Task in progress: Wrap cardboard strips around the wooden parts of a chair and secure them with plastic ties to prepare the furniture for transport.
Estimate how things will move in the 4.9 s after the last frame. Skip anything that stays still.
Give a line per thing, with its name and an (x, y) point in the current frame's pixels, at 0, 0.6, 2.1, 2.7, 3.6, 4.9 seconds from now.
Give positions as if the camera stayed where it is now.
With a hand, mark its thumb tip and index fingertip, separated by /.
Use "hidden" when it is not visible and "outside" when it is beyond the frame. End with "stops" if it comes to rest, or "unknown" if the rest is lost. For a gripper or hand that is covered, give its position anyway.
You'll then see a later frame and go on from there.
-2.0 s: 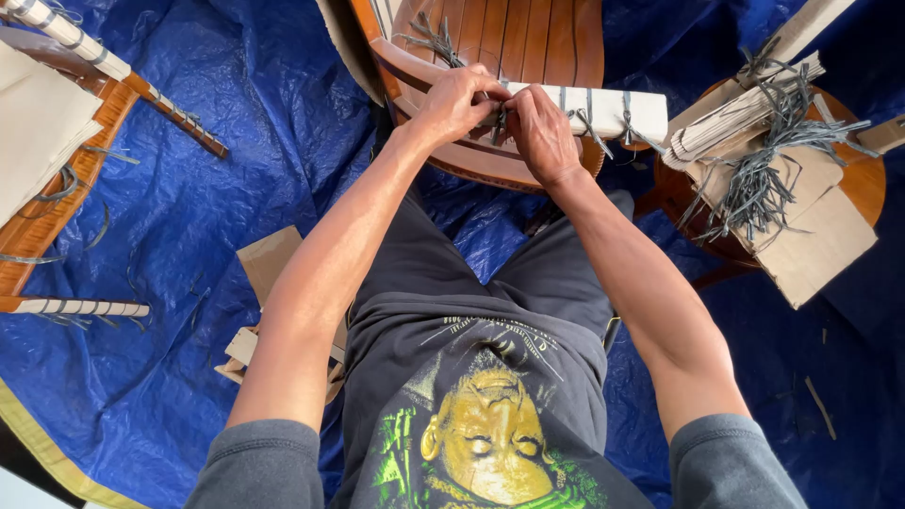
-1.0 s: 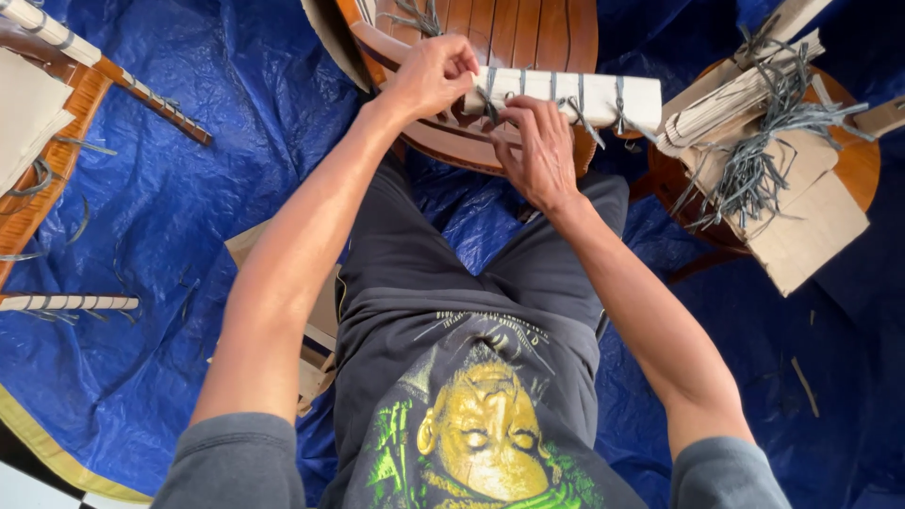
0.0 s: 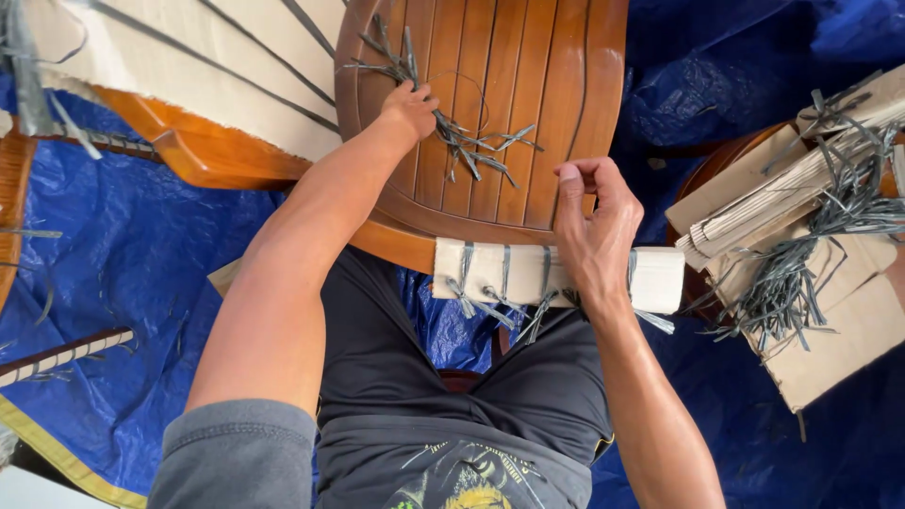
small bundle of gray plastic ties: (438, 120) (491, 101) (471, 112) (473, 125) stops
gray plastic tie: hidden hidden (574, 142) (712, 161) (661, 276) (626, 284)
left hand: (424, 124)/(424, 123) (474, 108)/(476, 88) (456, 111)/(468, 103) (455, 96)/(457, 71) (653, 312)/(659, 239) (546, 334)/(538, 258)
right hand: (568, 166)/(568, 171) (567, 182)/(572, 178) (657, 182)/(637, 192) (698, 205)/(674, 205) (635, 311)/(628, 309) (588, 291)/(579, 289)

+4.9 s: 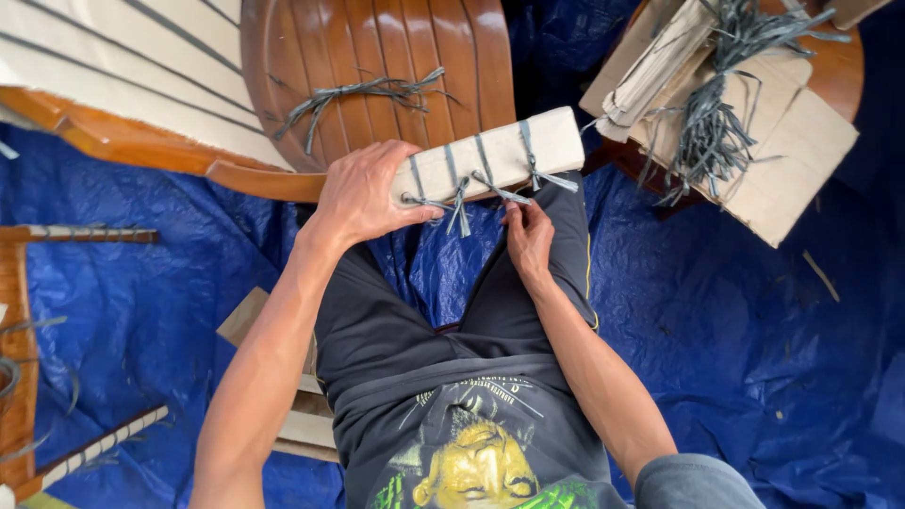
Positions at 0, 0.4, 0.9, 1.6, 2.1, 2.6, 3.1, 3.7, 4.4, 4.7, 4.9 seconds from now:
brown corrugated cardboard strip: hidden hidden hidden (738, 77) (741, 19) (292, 193) (280, 192) (298, 196) (331, 201) (337, 203) (335, 210)
gray plastic tie: (544, 184) (578, 110) (875, 40) hidden hidden (305, 201) (299, 124) (296, 146) (296, 146) (275, 149) (262, 152)
left hand: (442, 220)/(414, 157) (441, 205)/(419, 149) (440, 209)/(424, 152) (444, 214)/(428, 157) (422, 184)/(391, 119) (269, 197)/(285, 193) (284, 205)/(285, 193) (280, 177)/(267, 168) (285, 177)/(286, 178) stops
right hand: (513, 202)/(507, 204) (524, 194)/(528, 188) (748, 84)/(744, 77) (766, 65)/(797, 68) (779, 68)/(784, 58) (359, 233)/(346, 228) (320, 210)/(313, 159) (321, 217)/(323, 171) (362, 233)/(376, 167) (367, 220)/(391, 167) (315, 159)/(307, 139)

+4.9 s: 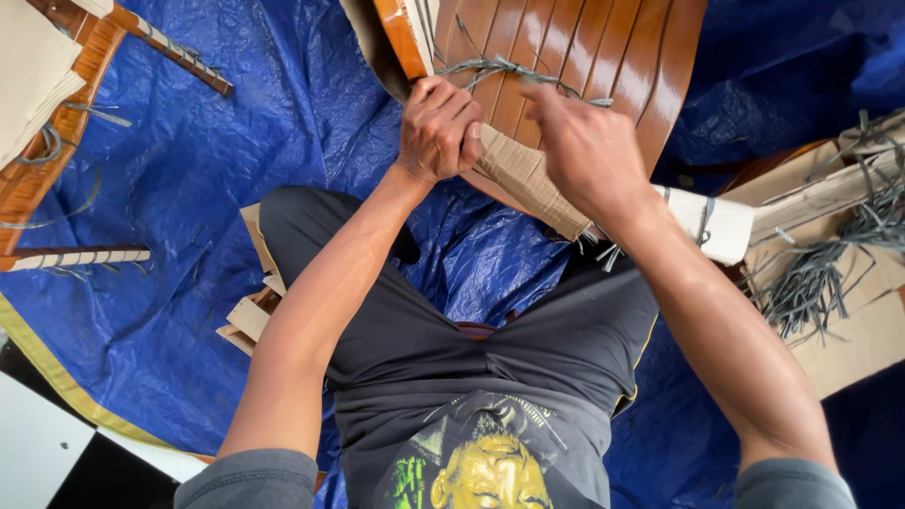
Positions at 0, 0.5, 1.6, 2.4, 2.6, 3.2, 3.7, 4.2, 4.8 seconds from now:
brown corrugated cardboard strip: (518, 173) (469, 161) (490, 158) (466, 151) (472, 151) (484, 151) stops
gray plastic tie: (475, 80) (433, 65) (464, 92) (420, 145) (441, 129) (417, 106) (446, 54) (440, 70) (429, 62)
left hand: (478, 122)/(474, 119) (447, 124)/(447, 104) (444, 110)/(453, 102) (416, 159)/(411, 165) (443, 135)/(431, 144) (436, 104)/(440, 91) (453, 80)/(455, 63) (441, 70)/(439, 59) (429, 83)/(424, 62)
right hand: (538, 120)/(538, 96) (448, 70)/(448, 75) (458, 94)/(458, 97) (465, 72)/(471, 69) (469, 70)/(473, 64) (474, 83)/(454, 65) (469, 74)/(461, 64) (451, 79)/(453, 68) (446, 67)/(448, 59)

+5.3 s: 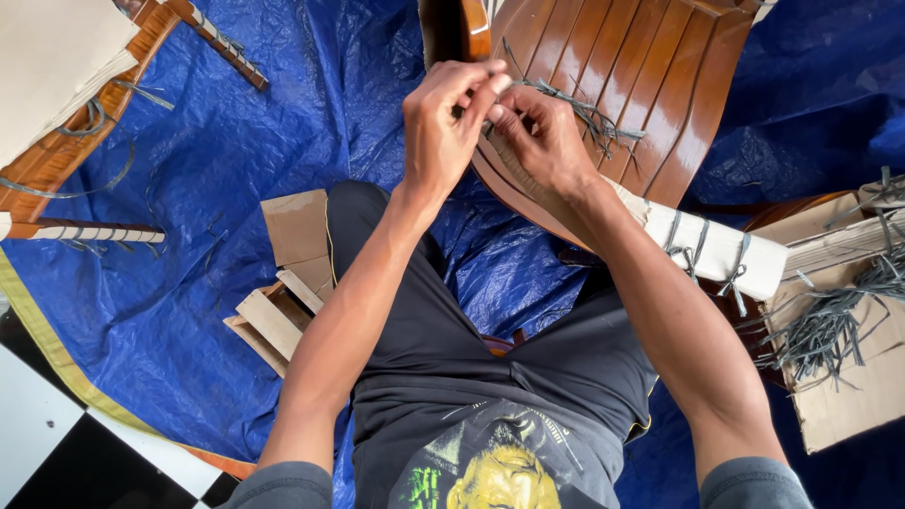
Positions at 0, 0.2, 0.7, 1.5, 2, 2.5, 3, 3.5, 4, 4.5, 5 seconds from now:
brown corrugated cardboard strip: (537, 184) (537, 184) (537, 184) (537, 184) (537, 184) (537, 184) (537, 184) (537, 184) (537, 184) (537, 184) (564, 165)
gray plastic tie: (495, 107) (493, 115) (485, 128) (505, 117) (503, 114) (504, 96) (498, 119) (504, 108) (504, 110) (504, 112) (518, 105)
left hand: (497, 83)/(499, 65) (465, 108)/(477, 104) (480, 109)/(479, 140) (460, 136)/(470, 129) (461, 137)/(471, 134) (504, 91)/(499, 88) (480, 109)/(482, 106) (497, 118)/(498, 110) (494, 118)/(489, 114) (495, 108)/(496, 97) (507, 124)/(503, 105)
right hand: (490, 113)/(498, 116) (498, 108)/(499, 122) (495, 137)/(489, 119) (534, 80)/(540, 91) (516, 92)/(525, 102) (499, 118)/(502, 116) (504, 111)/(510, 117) (508, 119)/(514, 110) (510, 113)/(522, 104) (514, 111)/(523, 103) (552, 73)/(555, 80)

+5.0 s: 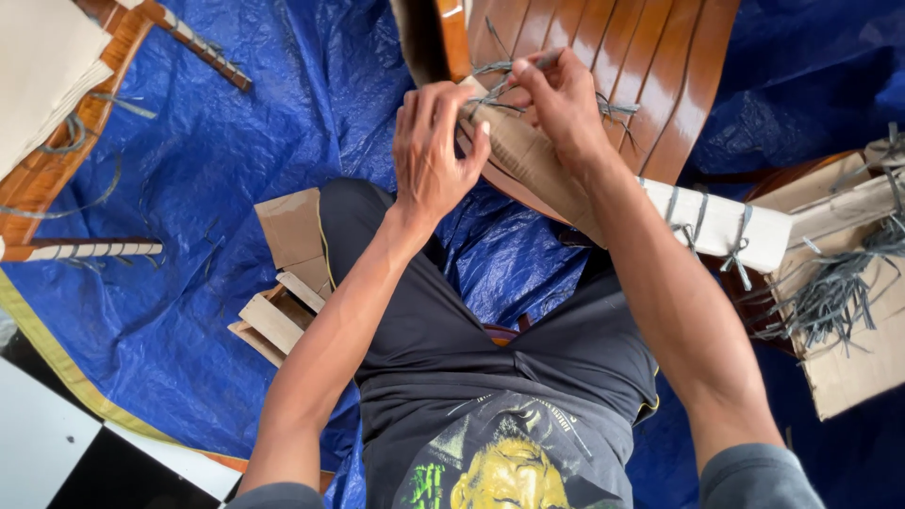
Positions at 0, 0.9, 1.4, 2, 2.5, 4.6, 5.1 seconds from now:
small bundle of gray plastic ties: (605, 106) (515, 69) (579, 11) (635, 45) (639, 43) (615, 80) (612, 110)
brown corrugated cardboard strip: (537, 163) (538, 144) (546, 147) (547, 164) (539, 158) stops
gray plastic tie: hidden hidden hidden hidden outside hidden (652, 16)
left hand: (479, 120)/(472, 101) (530, 106)/(524, 109) (541, 115)/(529, 116) (548, 125)/(549, 106) outside unknown
right hand: (523, 60)/(528, 66) (524, 77)/(530, 58) (578, 21)/(578, 19) (634, 49)/(637, 54) (636, 50)/(638, 40) (629, 86)/(647, 70) (634, 43)/(649, 16)

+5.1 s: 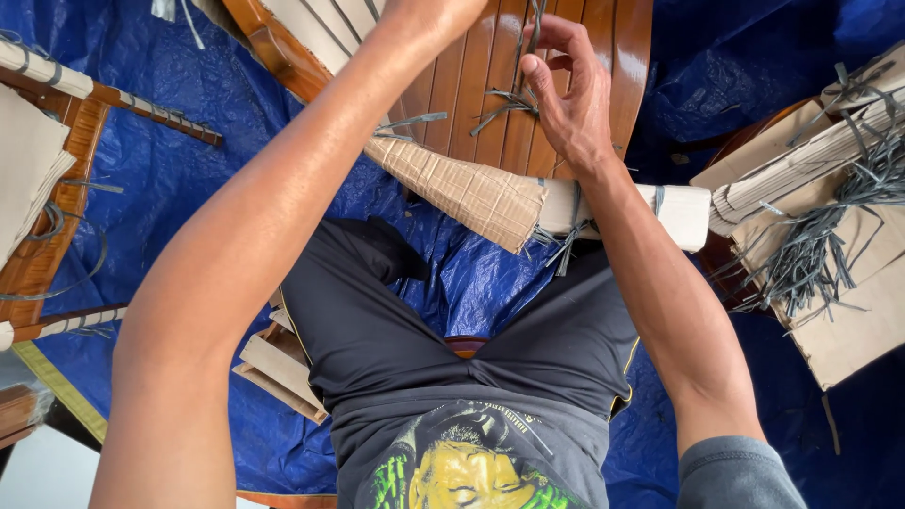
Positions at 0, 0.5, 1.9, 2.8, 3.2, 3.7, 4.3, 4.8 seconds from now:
gray plastic tie: (536, 25) (552, 23) (535, 78) (438, 112) (381, 185) (380, 183) (380, 171) (389, 181)
right hand: (522, 57)/(537, 24) (547, 41)/(534, 52) (531, 66)/(541, 67) (428, 125)/(440, 119) (423, 135)/(424, 129) (394, 135)/(388, 133) (387, 183)/(379, 170) (396, 176)/(386, 167)

